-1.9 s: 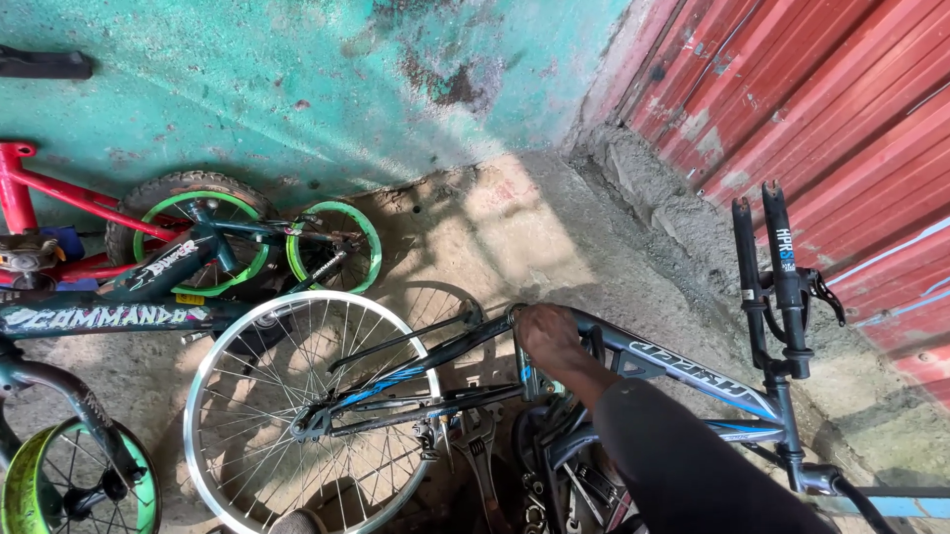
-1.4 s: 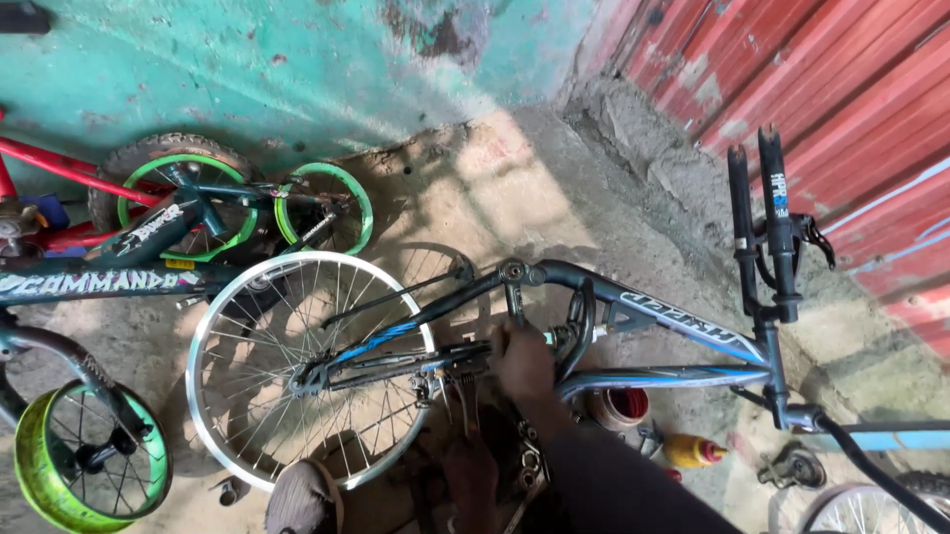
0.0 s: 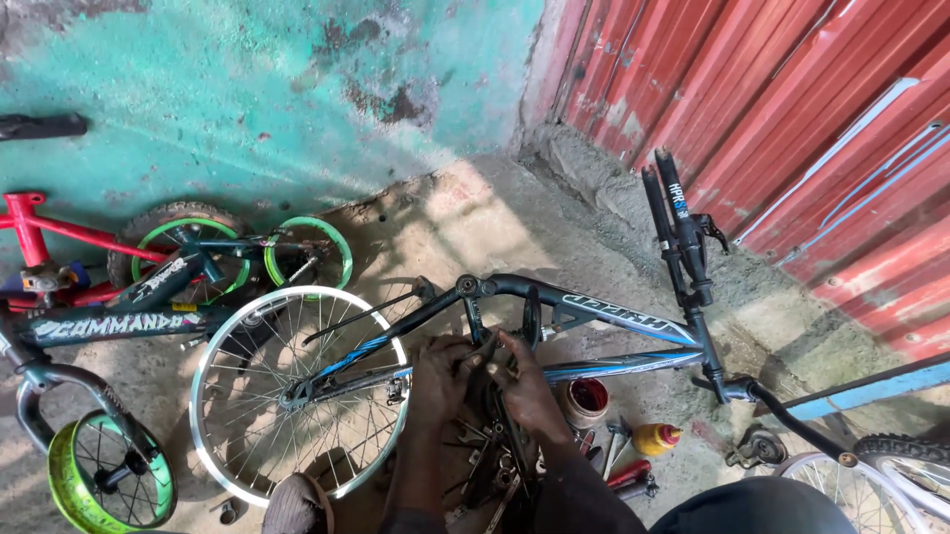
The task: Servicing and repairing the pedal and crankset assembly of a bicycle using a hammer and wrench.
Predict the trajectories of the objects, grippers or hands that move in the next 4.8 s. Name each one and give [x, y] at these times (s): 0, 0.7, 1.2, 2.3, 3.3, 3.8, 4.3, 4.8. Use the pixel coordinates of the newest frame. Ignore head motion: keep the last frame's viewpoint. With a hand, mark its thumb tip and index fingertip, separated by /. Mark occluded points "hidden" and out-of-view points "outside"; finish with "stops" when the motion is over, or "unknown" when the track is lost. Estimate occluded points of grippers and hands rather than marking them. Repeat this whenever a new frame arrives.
dark grey rag: [479, 368] [493, 323] [473, 297] [493, 313] [492, 315] [485, 309] [529, 414] [484, 439]
left hand: [478, 355]/[480, 354] [461, 302]/[454, 296] [470, 337]/[462, 321] [472, 293]/[465, 295] [467, 292]/[463, 290] [463, 278]/[449, 295] [497, 371]/[490, 378] [440, 424]/[443, 430]
right hand: [494, 360]/[503, 330] [506, 327]/[507, 324] [474, 352]/[460, 329] [571, 362]/[556, 340] [569, 362]/[550, 338] [553, 339]/[542, 320] [512, 377]/[501, 366] [538, 448]/[541, 448]

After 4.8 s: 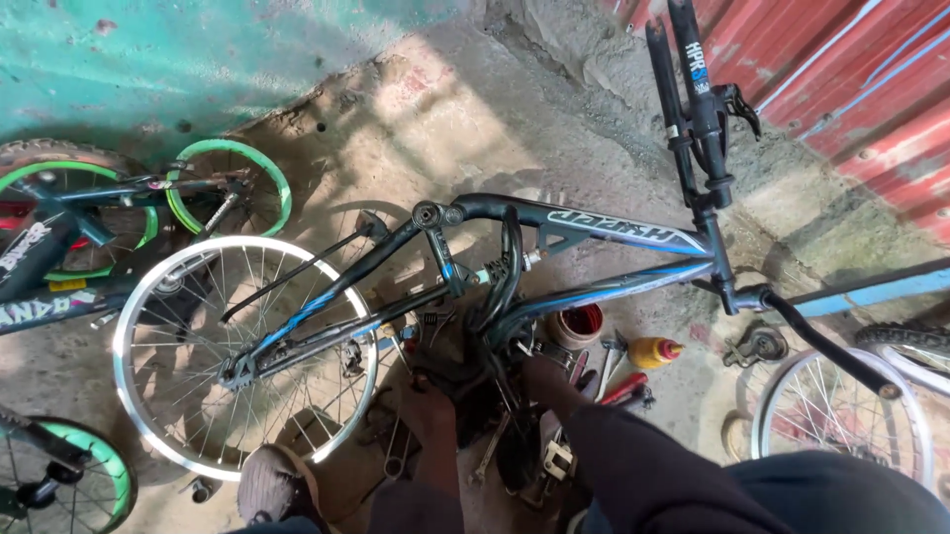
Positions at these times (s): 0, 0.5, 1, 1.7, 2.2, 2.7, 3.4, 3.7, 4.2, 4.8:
dark grey rag: [468, 393] [449, 370] stops
round bottom bracket cup with spindle: [426, 214] [426, 214] [426, 214] [430, 221] [425, 201] [404, 204] [411, 206] stops
left hand: [418, 377]/[423, 382] [456, 395]/[452, 392] [456, 382]/[439, 389] [538, 344]/[510, 333] unknown
right hand: [531, 377]/[535, 376] [529, 363]/[531, 366] [552, 354]/[554, 328] [448, 231]/[438, 196] [418, 217]/[411, 187] [420, 167]/[406, 145] [427, 219]/[398, 206] [423, 221]/[399, 194] [422, 223]/[409, 199] [421, 221]/[412, 197]

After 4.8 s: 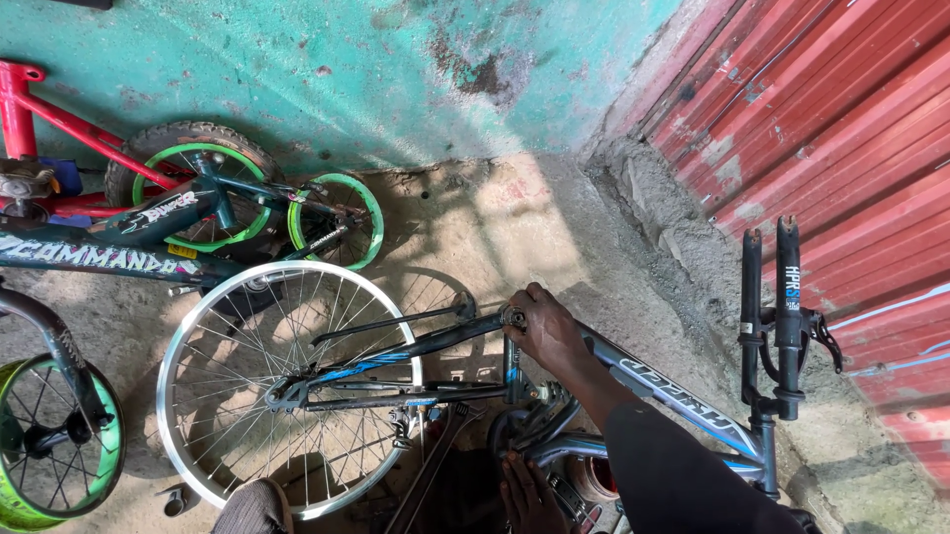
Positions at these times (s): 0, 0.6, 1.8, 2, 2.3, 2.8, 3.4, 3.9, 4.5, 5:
left hand: [595, 514]/[531, 461] [589, 515]/[531, 460] [571, 499]/[532, 462] [579, 518]/[531, 462] [580, 518]/[532, 461] [582, 523]/[533, 464] [567, 513]/[532, 465] [514, 418]/[512, 399] [504, 328]/[505, 315] [488, 334]/[489, 317]
right hand: [511, 329]/[512, 306] [525, 339]/[514, 300] [503, 341]/[536, 301] [509, 345]/[524, 286] [524, 337]/[511, 314] [516, 334]/[517, 309] [497, 323]/[536, 312] [520, 334]/[508, 311] [523, 331]/[536, 344] [540, 322]/[524, 311]

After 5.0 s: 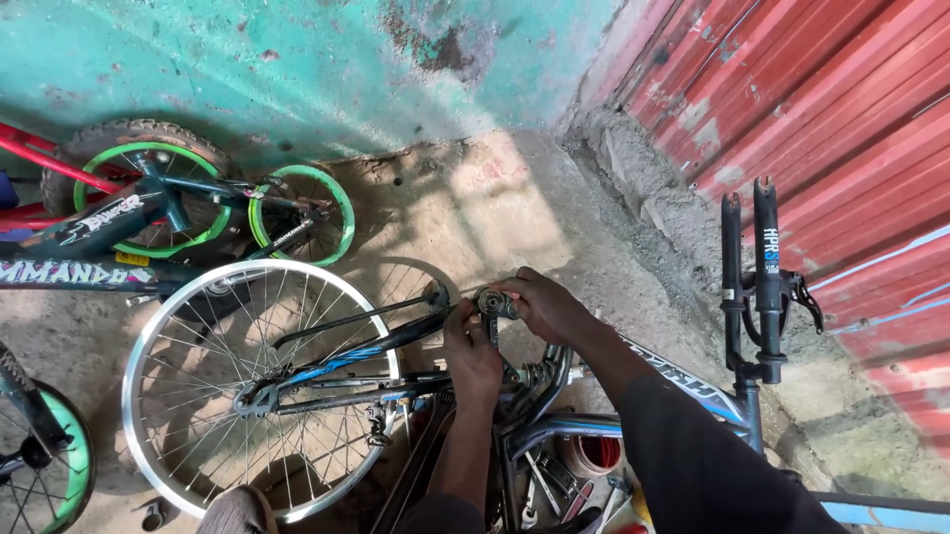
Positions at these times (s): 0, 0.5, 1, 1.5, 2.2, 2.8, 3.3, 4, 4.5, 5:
left hand: [464, 319]/[465, 301] [477, 365]/[472, 371] [484, 385]/[472, 376] [481, 383]/[475, 376] [477, 378]/[473, 371] stops
right hand: [517, 302]/[501, 292] [522, 323]/[515, 304] [504, 344]/[502, 342] [497, 371]/[513, 375] [488, 347]/[518, 340] [502, 333]/[513, 296] [496, 343]/[511, 333] [502, 330]/[517, 298] [498, 334]/[507, 313] [518, 323]/[525, 295]

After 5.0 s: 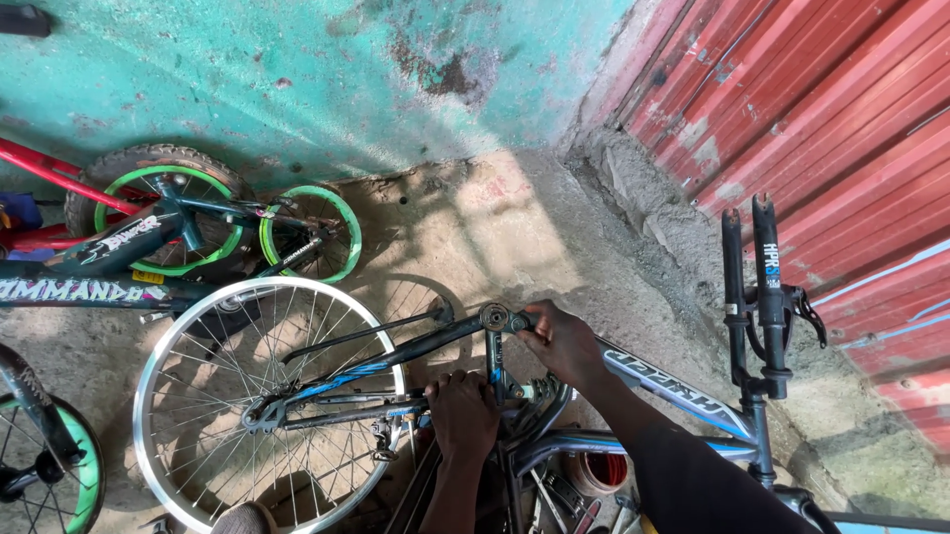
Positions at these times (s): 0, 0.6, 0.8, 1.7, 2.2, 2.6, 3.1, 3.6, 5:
yellow-handled screwdriver: hidden hidden hidden hidden [412, 422] [412, 422] [414, 427] [416, 433] [577, 303]
large adjustable wrench: [417, 484] [417, 484] [417, 484] [417, 484] [417, 484] [435, 457] [428, 527] [428, 527] hidden
left hand: [484, 389]/[480, 390] [486, 391]/[482, 389] [486, 390]/[481, 388] [485, 385]/[484, 383] [426, 496]/[417, 496] [407, 486]/[411, 498] [400, 471]/[398, 474] [418, 448]/[421, 453] [596, 301]/[585, 288]
right hand: [521, 338]/[528, 311] [498, 336]/[508, 308] [492, 331]/[516, 311] [495, 344]/[514, 320] [487, 474]/[486, 444] [434, 452]/[435, 445] [409, 421]/[426, 406] [424, 459]/[425, 453] [672, 356]/[669, 363]

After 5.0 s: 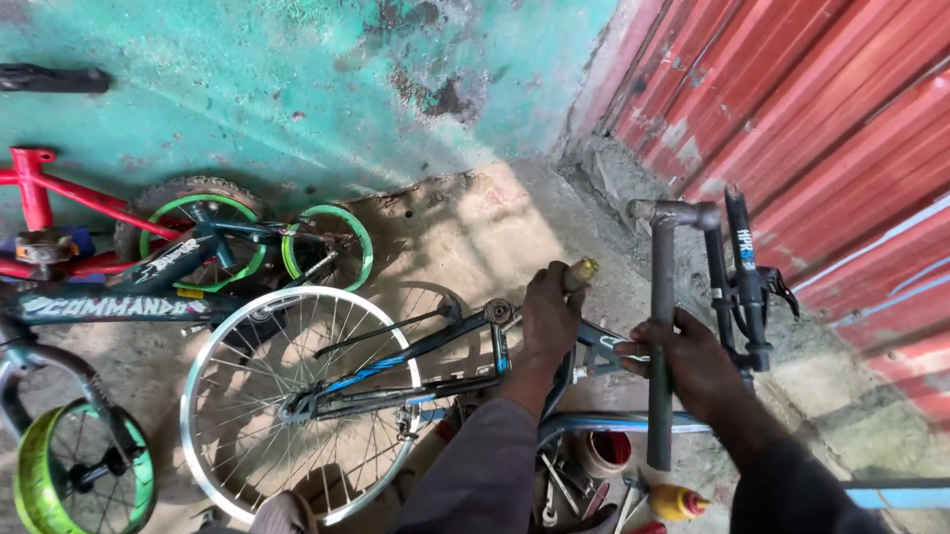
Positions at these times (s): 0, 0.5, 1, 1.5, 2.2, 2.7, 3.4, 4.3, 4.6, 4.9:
ball-peen hammer: [662, 304] [613, 272] [603, 276] [604, 272] [630, 265] [625, 282] [678, 294] [663, 324] [695, 322] [683, 334]
yellow-handled screwdriver: [564, 286] [542, 261] [544, 263] [546, 268] [535, 261] [529, 258] [551, 277] [556, 285] stops
left hand: [581, 285]/[571, 276] [563, 256]/[554, 238] [566, 258]/[554, 239] [568, 261]/[559, 244] [554, 256]/[542, 240] [546, 258]/[534, 237] [564, 281]/[561, 260] [565, 297]/[568, 275] stops
right hand: [641, 320]/[641, 328] [601, 249]/[591, 258] [589, 259]/[584, 261] [598, 263]/[599, 251] [621, 253]/[619, 234] [617, 269]/[616, 257] [665, 276]/[657, 253] [653, 304]/[641, 288] [681, 298]/[681, 287] [669, 301]/[668, 292]

